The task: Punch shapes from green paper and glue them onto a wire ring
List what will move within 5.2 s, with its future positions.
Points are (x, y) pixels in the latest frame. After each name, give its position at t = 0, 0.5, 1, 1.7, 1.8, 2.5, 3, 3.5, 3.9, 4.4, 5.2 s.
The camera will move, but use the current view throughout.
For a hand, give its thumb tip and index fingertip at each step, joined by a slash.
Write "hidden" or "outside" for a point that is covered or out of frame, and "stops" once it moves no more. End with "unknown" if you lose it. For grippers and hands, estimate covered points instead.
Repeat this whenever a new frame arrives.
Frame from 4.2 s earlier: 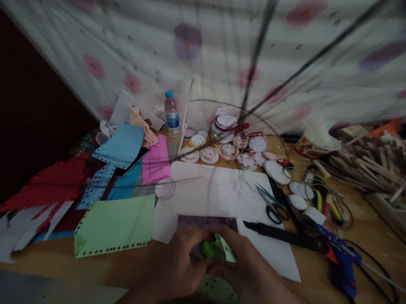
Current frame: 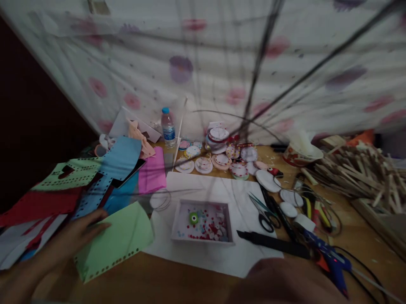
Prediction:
green paper with punched edges: (115, 241) (170, 296) (197, 289) (198, 277) (203, 272) (201, 273) (215, 262) (205, 236) (171, 211) (173, 220) (178, 234)
small green craft punch: (194, 219) (193, 218) (219, 218) (262, 277) (268, 272) (272, 251) (255, 244) (239, 238) (228, 233) (211, 256) (214, 255)
shallow white box of paper shapes: (203, 223) (203, 223) (202, 242) (215, 227) stops
left hand: (111, 221)/(108, 221) (150, 293)/(151, 295) (176, 276)/(179, 283) (187, 253)/(189, 254) (181, 255)/(184, 252) (181, 236)/(182, 244) (155, 231)/(183, 222) (186, 239)/(184, 245) (178, 233)/(171, 231) unknown

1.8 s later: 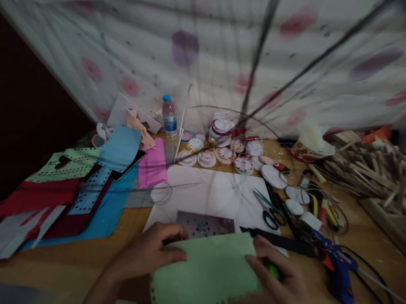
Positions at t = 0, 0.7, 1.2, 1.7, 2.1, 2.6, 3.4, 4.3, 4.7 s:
green paper with punched edges: (206, 272) (204, 273) (221, 265) (209, 235) (172, 207) (175, 216) (179, 230) (185, 227) (187, 222)
small green craft punch: (273, 271) (277, 250) (259, 242) (243, 235) (231, 230) (215, 254) (217, 253) (210, 256) (207, 249)
left hand: (183, 254)/(186, 251) (183, 234)/(184, 241) (155, 232)/(186, 220) (189, 237)/(186, 242) (180, 230)/(172, 228) unknown
right hand: (249, 255)/(254, 268) (276, 251)/(271, 237) (237, 239)/(238, 240) (232, 218)/(228, 212) (232, 236)/(228, 219) (212, 267)/(209, 251) (213, 249)/(217, 258) (205, 252)/(197, 245) (202, 253)/(193, 241)

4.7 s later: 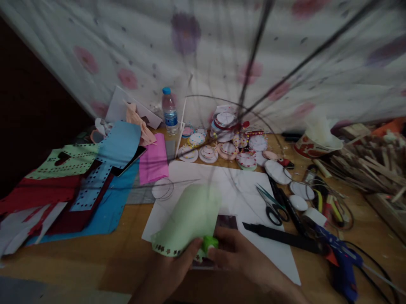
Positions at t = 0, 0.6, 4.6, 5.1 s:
small green craft punch: (210, 246) (211, 244) (213, 230) (217, 235)
left hand: (198, 238)/(199, 241) (198, 239)/(198, 253) unknown
right hand: (206, 251)/(196, 239) (207, 253)/(196, 242) (212, 230)/(204, 231) (218, 236)/(208, 228)

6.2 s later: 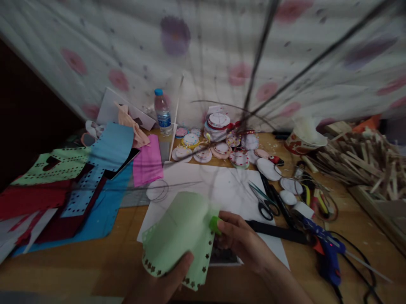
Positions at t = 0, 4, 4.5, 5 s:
green paper with punched edges: (180, 237) hidden hidden (217, 233)
small green craft punch: (216, 224) (252, 258) (245, 259) (257, 257)
shallow white box of paper shapes: (221, 252) (205, 242) (215, 223) (215, 223)
right hand: (216, 224)/(210, 223) (237, 240)/(237, 225) (236, 238)/(224, 241) (246, 230)/(244, 234)

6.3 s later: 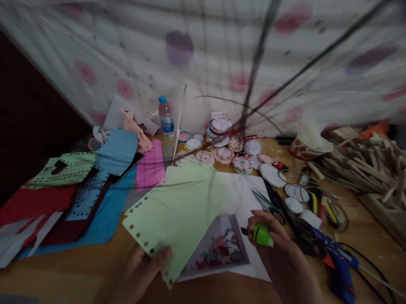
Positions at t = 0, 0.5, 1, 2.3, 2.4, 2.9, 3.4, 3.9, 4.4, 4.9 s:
green paper with punched edges: (176, 213) (178, 206) (178, 207) (185, 208) (185, 208) (187, 209) (183, 219) (179, 228) (171, 221) (175, 219)
small green craft punch: (262, 236) (216, 254) (215, 252) (205, 255) (206, 254) (205, 258) (204, 262) (202, 262) (212, 239) (221, 251)
left hand: (174, 246)/(167, 241) (196, 243)/(188, 234) (197, 246)/(191, 237) (198, 242)/(188, 225) (199, 242)/(189, 225) (198, 245)/(191, 231) unknown
right hand: (261, 229)/(253, 217) (222, 255)/(211, 236) (218, 256)/(212, 241) (206, 260)/(203, 245) (206, 260)/(202, 245) (208, 269)/(196, 249) (209, 274)/(192, 248) (201, 273)/(192, 246) (211, 243)/(207, 240) (201, 250)/(201, 253)

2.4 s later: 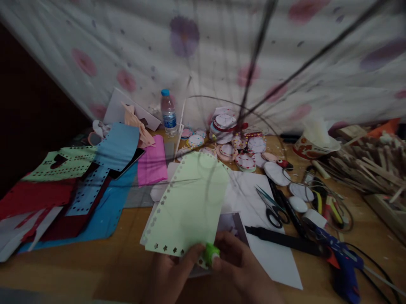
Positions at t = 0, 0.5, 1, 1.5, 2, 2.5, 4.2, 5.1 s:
green paper with punched edges: (188, 205) (191, 207) (187, 216) (183, 225) (174, 218) (178, 216) (178, 228) (184, 227)
small green craft punch: (211, 253) (211, 258) (211, 263) (207, 262) (217, 237) (227, 250) (219, 244) (215, 250)
right hand: (212, 260)/(207, 243) (215, 270)/(201, 248) (218, 276)/(197, 247) (208, 273)/(197, 245) (216, 241)/(211, 238) (206, 249)/(206, 252) (216, 253)/(220, 238) (218, 252)/(210, 239)

